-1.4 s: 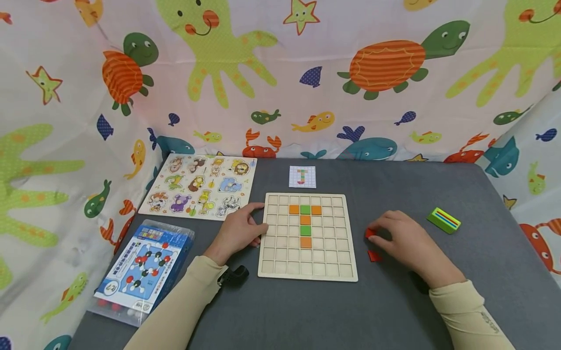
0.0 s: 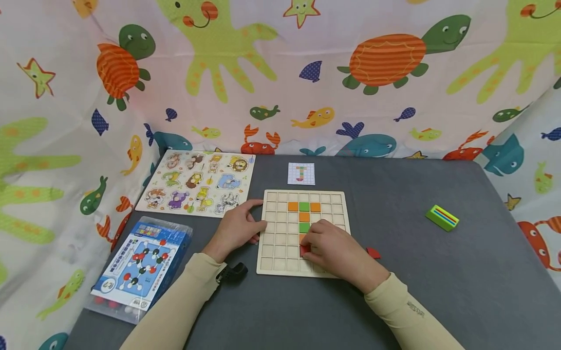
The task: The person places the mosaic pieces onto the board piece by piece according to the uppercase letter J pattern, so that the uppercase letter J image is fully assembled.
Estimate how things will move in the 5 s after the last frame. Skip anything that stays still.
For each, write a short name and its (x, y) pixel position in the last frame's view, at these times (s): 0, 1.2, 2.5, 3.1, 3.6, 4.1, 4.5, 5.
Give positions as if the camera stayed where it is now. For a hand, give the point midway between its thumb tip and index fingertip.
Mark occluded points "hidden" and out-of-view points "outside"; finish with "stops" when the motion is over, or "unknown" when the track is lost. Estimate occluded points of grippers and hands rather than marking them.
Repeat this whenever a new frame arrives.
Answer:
red quarter-circle mosaic piece: (373, 253) (373, 253) (373, 253) (368, 242) (363, 241) (363, 239) (331, 239) (290, 248)
right hand: (306, 251) (307, 249) (380, 263) (372, 252) (364, 244) (365, 242) (334, 242) (295, 250)

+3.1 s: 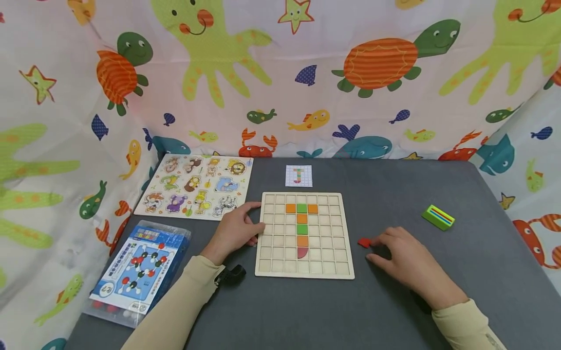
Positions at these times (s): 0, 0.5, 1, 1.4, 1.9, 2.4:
red quarter-circle mosaic piece: (365, 242) (360, 241) (360, 239) (328, 240) (288, 249) (289, 251)
right hand: (369, 252) (361, 245) (362, 242) (331, 243) (292, 251) (293, 252)

